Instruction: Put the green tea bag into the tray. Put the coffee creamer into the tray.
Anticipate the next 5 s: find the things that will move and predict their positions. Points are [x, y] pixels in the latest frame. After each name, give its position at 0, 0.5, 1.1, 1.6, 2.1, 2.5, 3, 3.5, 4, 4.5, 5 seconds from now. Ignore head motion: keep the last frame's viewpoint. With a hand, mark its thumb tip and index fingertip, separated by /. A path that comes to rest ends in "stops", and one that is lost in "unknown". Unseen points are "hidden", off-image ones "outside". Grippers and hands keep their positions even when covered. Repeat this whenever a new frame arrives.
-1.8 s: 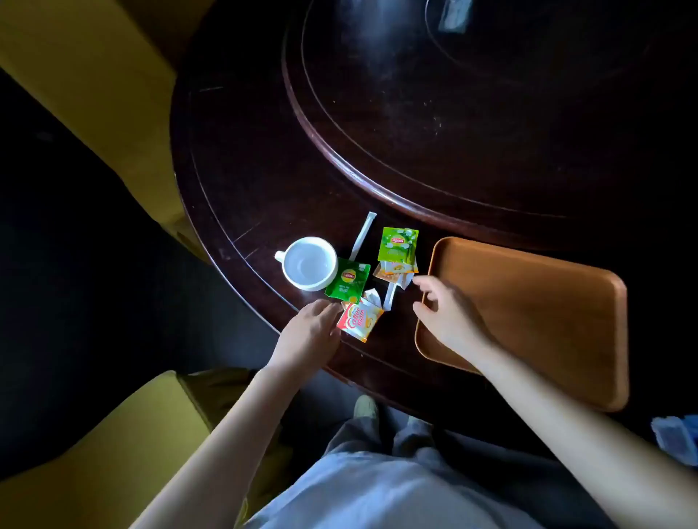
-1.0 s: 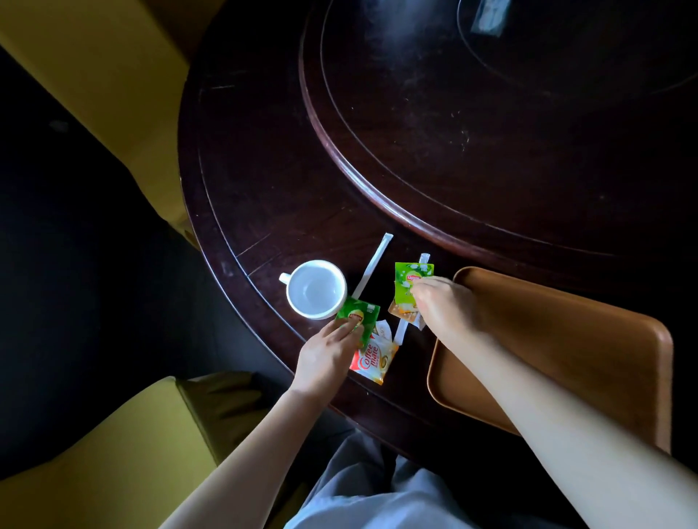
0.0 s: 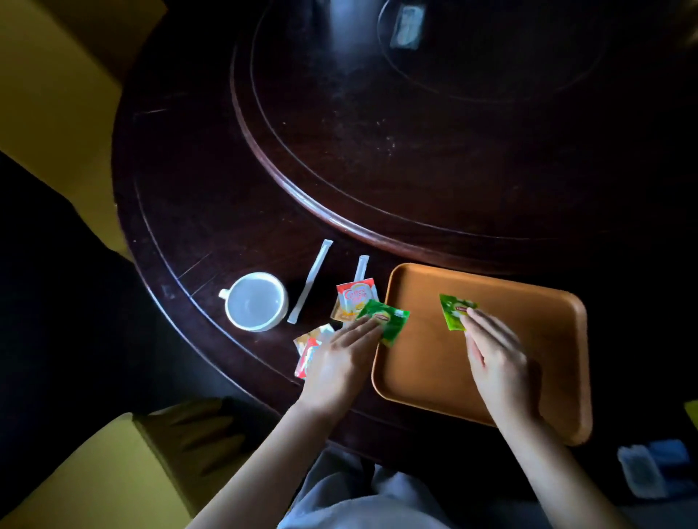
dark green tea bag: [384, 322] [421, 328] [425, 299] [423, 288] stops
light green tea bag: [457, 312] [471, 344] [473, 308] [474, 298] stops
red and white coffee creamer packet: [308, 361] [308, 361] [308, 361] [308, 361] [317, 365] [324, 367] [322, 359] [419, 355] [420, 352] [418, 348] [412, 341]
red and white coffee creamer packet: [357, 297] [357, 297] [357, 297] [357, 297] [357, 297] [355, 296] [359, 294] [467, 350] [481, 357] [475, 353] [469, 350]
left hand: [377, 340]/[382, 325] [428, 377]/[434, 344] [437, 338]/[441, 306] [438, 325]/[440, 293] [358, 359]/[353, 324] [320, 408]/[322, 364] [322, 371]/[325, 356] [407, 363]/[417, 351] [441, 410]/[438, 370] [430, 401]/[435, 362] [416, 398]/[431, 354]
right hand: [472, 330]/[465, 314] [460, 380]/[460, 346] [455, 349]/[463, 321] [457, 335]/[464, 309] [416, 317]/[415, 289] [372, 330]/[357, 304] [378, 312]/[371, 310] [487, 357]/[477, 355] [471, 394]/[470, 361] [463, 392]/[465, 358] [454, 390]/[458, 358]

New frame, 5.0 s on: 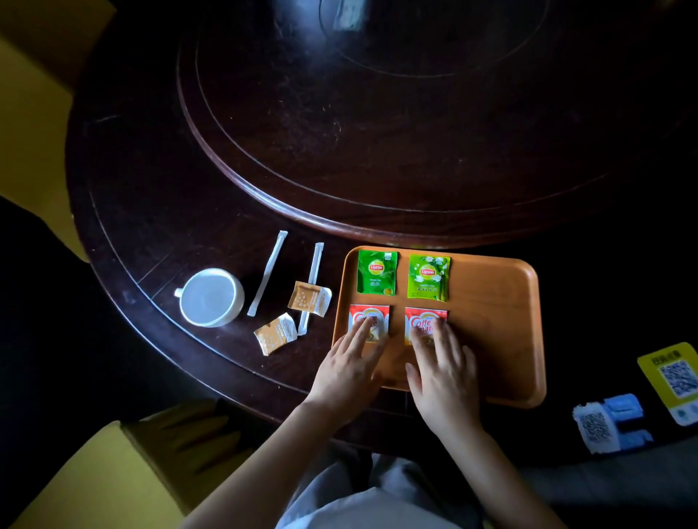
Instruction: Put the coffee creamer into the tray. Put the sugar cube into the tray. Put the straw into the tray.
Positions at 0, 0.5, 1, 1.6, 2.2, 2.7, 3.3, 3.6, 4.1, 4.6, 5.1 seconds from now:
brown and white sugar packet: [275, 334] [275, 334] [275, 334] [280, 330] [310, 344] [372, 365] [368, 363] stops
brown and white sugar packet: [310, 299] [310, 299] [310, 299] [306, 298] [392, 343] [422, 370] [424, 369] [424, 368] [432, 370] stops
left hand: [375, 378]/[387, 334] [378, 378]/[387, 332] [285, 353]/[280, 320] [281, 350]/[282, 341] [306, 359]/[306, 354] [371, 396]/[372, 359] [386, 416]/[383, 368] [384, 421]/[381, 369] [282, 323]/[273, 300] [286, 343]/[278, 317] [276, 322]/[271, 314]
right hand: [410, 366]/[416, 335] [412, 365]/[418, 335] [365, 324]/[361, 296] [324, 314]/[315, 308] [402, 351]/[400, 352] [427, 390]/[428, 373] [406, 405]/[409, 376] [407, 406]/[409, 375] [318, 330]/[306, 304] [326, 329]/[320, 326] [322, 332]/[316, 329]

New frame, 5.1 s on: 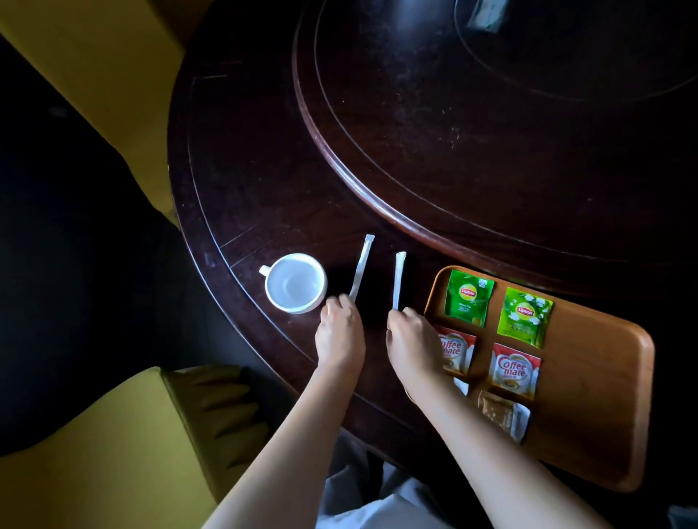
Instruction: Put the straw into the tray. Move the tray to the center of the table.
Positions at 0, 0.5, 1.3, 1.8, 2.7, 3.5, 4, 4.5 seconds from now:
white paper-wrapped straw: [359, 275] [361, 275] [555, 381] [588, 397] [560, 386] [540, 377] [576, 188] [576, 188]
white paper-wrapped straw: [396, 298] [425, 309] [614, 400] [614, 399] [596, 395] [590, 398] [613, 195] [613, 195]
left hand: [352, 323]/[348, 313] [349, 311]/[345, 307] [541, 417]/[540, 419] [561, 398]/[551, 400] [569, 440]/[586, 374] [562, 441]/[579, 374] [447, 349]/[430, 313] [416, 338]/[421, 330]
right hand: [398, 345]/[395, 342] [430, 340]/[421, 342] [596, 431]/[603, 433] [625, 446]/[626, 432] [606, 441]/[604, 399] [609, 445]/[604, 405] [631, 425]/[659, 400] [641, 421]/[643, 400]

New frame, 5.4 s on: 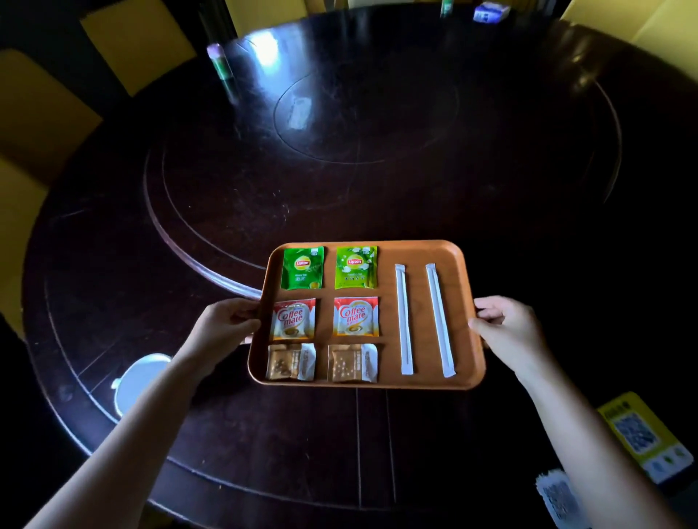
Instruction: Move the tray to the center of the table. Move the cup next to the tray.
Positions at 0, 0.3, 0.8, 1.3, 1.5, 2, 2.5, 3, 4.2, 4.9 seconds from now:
orange-brown rectangular tray: [366, 314] [362, 242] [357, 213] [356, 229] stops
white cup with handle: [142, 384] [142, 384] [142, 384] [142, 384] [142, 384] [142, 384] [142, 384] [142, 384] [163, 336] [232, 209]
left hand: [255, 326]/[266, 308] [262, 252]/[267, 238] [272, 225]/[277, 215] [274, 240]/[277, 231] [271, 245]/[276, 232] [254, 262]/[264, 259] [247, 408]/[246, 389] [113, 401]/[118, 370] [131, 345]/[138, 345] [206, 208]/[211, 211]
right hand: [472, 322]/[471, 303] [454, 245]/[454, 231] [436, 213]/[434, 205] [433, 228]/[434, 218] [434, 228]/[435, 218] [415, 253]/[416, 241] [318, 369]/[316, 347] [275, 364]/[286, 341] [280, 374]/[281, 338] [279, 378]/[278, 338]

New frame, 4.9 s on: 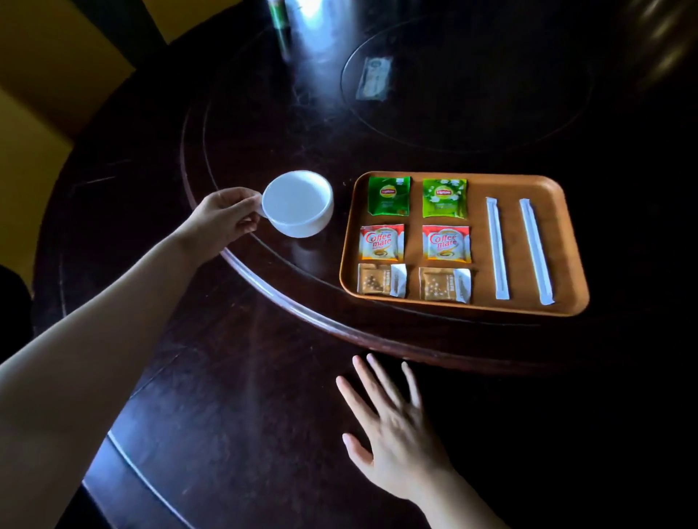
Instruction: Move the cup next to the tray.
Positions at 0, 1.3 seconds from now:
left hand: [262, 197]/[268, 202] [226, 204]/[228, 196]

